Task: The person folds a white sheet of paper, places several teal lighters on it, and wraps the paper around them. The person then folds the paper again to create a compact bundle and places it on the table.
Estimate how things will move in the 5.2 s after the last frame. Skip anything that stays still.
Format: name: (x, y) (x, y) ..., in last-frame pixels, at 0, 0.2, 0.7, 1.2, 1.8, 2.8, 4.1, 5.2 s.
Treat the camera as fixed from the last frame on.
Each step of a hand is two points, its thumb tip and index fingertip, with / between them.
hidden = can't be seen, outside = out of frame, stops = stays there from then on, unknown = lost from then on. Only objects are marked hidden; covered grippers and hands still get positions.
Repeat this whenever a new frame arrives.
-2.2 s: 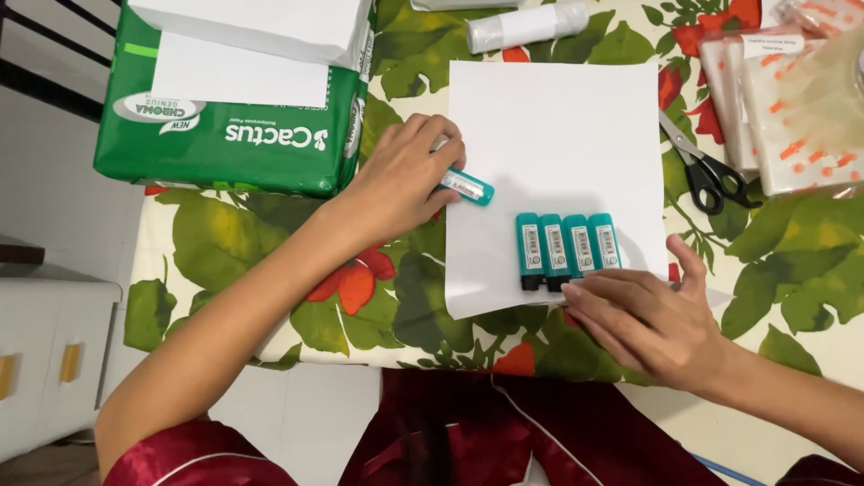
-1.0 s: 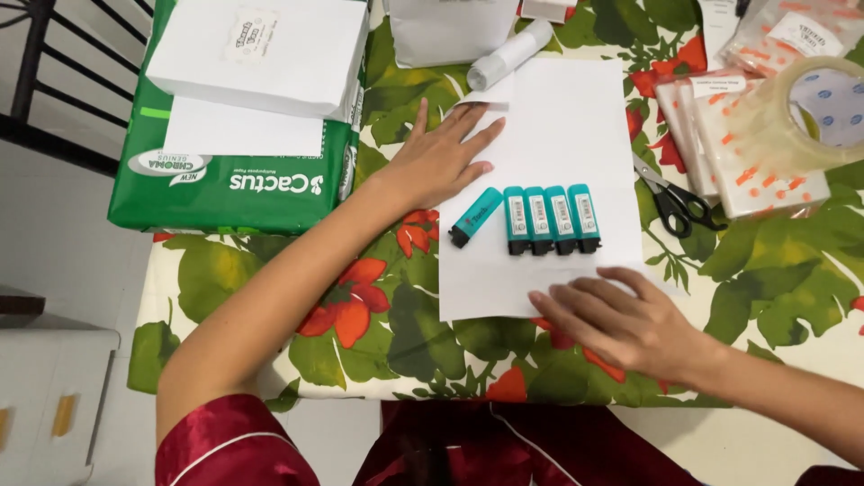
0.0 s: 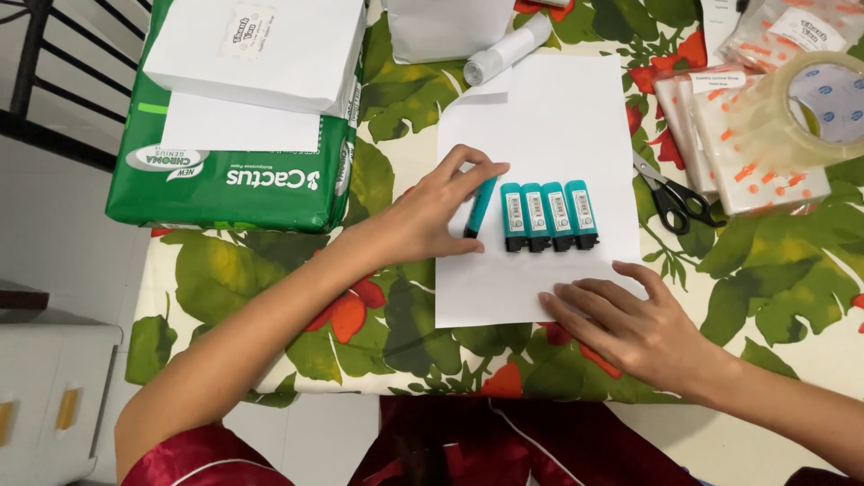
left hand: (475, 253)/(503, 168) (472, 246)/(479, 162) (488, 256)/(489, 179) (499, 213)/(500, 164) (516, 233)/(530, 187) (491, 192)/(495, 180) (488, 189)/(508, 175) (520, 263)/(523, 200)
right hand: (565, 316)/(550, 304) (566, 314)/(550, 304) (575, 304)/(553, 283) (566, 261)/(556, 242) (543, 204)/(545, 180) (576, 207)/(574, 185) (573, 199)/(566, 179) (574, 256)/(580, 209)

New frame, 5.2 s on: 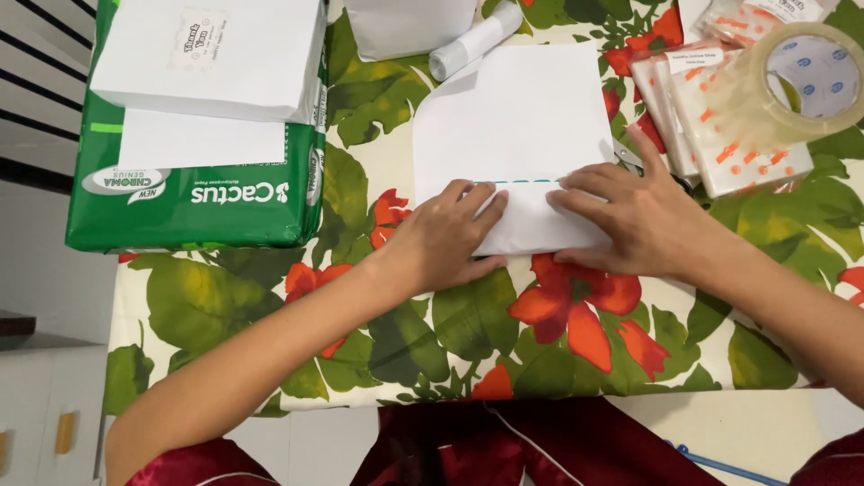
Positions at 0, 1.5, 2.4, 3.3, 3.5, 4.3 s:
white sheet of paper: (516, 165) (526, 131) (532, 116) (509, 116) (508, 118) (501, 202)
left hand: (502, 260)/(501, 196) (488, 166)/(480, 144) (477, 145)/(486, 98) (493, 184)/(488, 122) (485, 183)/(481, 120) (430, 252)/(470, 220)
right hand: (557, 250)/(559, 202) (573, 159)/(582, 129) (565, 138)/(569, 93) (533, 179)/(526, 135) (543, 175)/(526, 135) (585, 251)/(552, 225)

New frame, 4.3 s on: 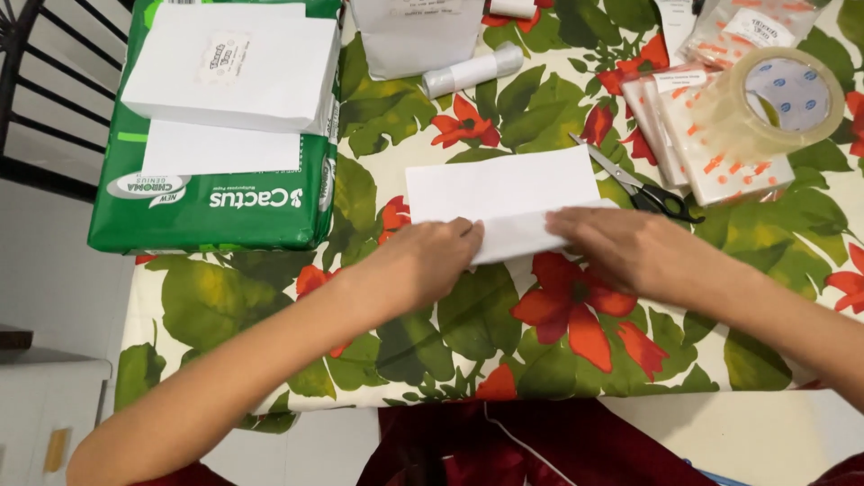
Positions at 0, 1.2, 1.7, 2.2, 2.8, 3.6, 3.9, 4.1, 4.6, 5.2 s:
white sheet of paper: (505, 205) (496, 197) (502, 193) (504, 194) (510, 188) (545, 143) (558, 259) (547, 271) (539, 254) (540, 178)
left hand: (437, 253)/(475, 224) (439, 210)/(470, 167) (530, 249)/(514, 164) (523, 243)/(509, 165) (466, 222)/(498, 160) (511, 223)/(501, 206) (499, 226)/(511, 198) (498, 223)/(501, 192) (475, 208)/(496, 190) (500, 232)/(496, 214)
right hand: (585, 252)/(553, 225) (537, 167)/(513, 157) (523, 223)/(511, 166) (550, 227)/(526, 195) (579, 204)/(546, 181) (603, 105)/(600, 50) (681, 324)/(592, 281) (639, 350)/(579, 334) (571, 331)/(557, 315) (591, 174)/(598, 73)

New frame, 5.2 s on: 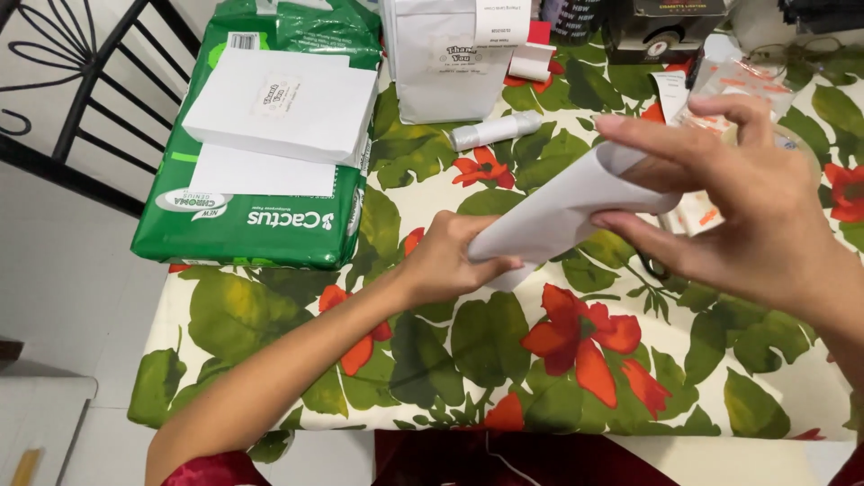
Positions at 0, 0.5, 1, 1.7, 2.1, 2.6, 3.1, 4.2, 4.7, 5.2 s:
white sheet of paper: (560, 216) (531, 239) (530, 240) (534, 224) (534, 218) (528, 213) (507, 209) (526, 223) (532, 222) (519, 219)
left hand: (521, 262)/(515, 247) (514, 294)/(505, 277) (510, 299)/(512, 269) (526, 292)/(509, 263) (531, 280)/(507, 255) (520, 225)/(512, 229) (483, 201)/(488, 206) (512, 203)/(509, 191) (511, 176)/(521, 186) (489, 171)/(502, 184)
right hand: (606, 214)/(615, 132) (565, 196)/(548, 119) (563, 200)/(546, 119) (569, 174)/(566, 154) (537, 177)/(538, 172) (541, 195)/(540, 211) (545, 206)/(537, 197) (556, 178)/(551, 184) (563, 167)/(553, 175) (561, 175)/(554, 182)

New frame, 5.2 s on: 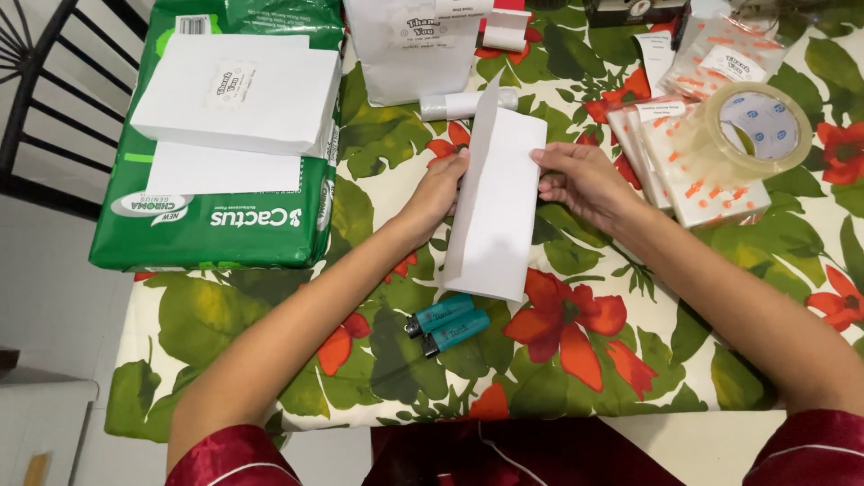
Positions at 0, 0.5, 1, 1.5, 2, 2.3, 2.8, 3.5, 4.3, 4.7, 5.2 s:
white sheet of paper: (497, 203) (494, 199) (498, 197) (497, 199) (502, 201) (509, 189) (513, 215) (489, 195) (511, 180) (523, 193) (508, 195)
teal lighter: (456, 332) (456, 332) (456, 332) (456, 332) (456, 332) (456, 332) (456, 332) (456, 332) (448, 345) (462, 343) (496, 363)
teal lighter: (440, 315) (440, 315) (440, 315) (440, 315) (440, 315) (440, 315) (440, 315) (440, 315) (438, 327) (443, 332) (466, 340)
left hand: (463, 153)/(479, 166) (465, 141)/(488, 158) (487, 168)/(487, 163) (491, 173)/(484, 164) (495, 173)/(492, 167) (501, 176)/(503, 184) (508, 199)/(511, 207) (487, 182)/(491, 189) (502, 160)/(497, 167) (522, 176)/(509, 166) (500, 191)/(485, 150)
right hand: (536, 154)/(530, 162) (520, 161)/(523, 166) (520, 165)/(524, 166) (527, 156)/(524, 163) (515, 160)/(520, 163) (524, 147)/(525, 153) (549, 132)/(543, 113) (539, 104)/(533, 89) (464, 348)/(450, 332) (487, 348)/(465, 333) (549, 387)/(519, 366)

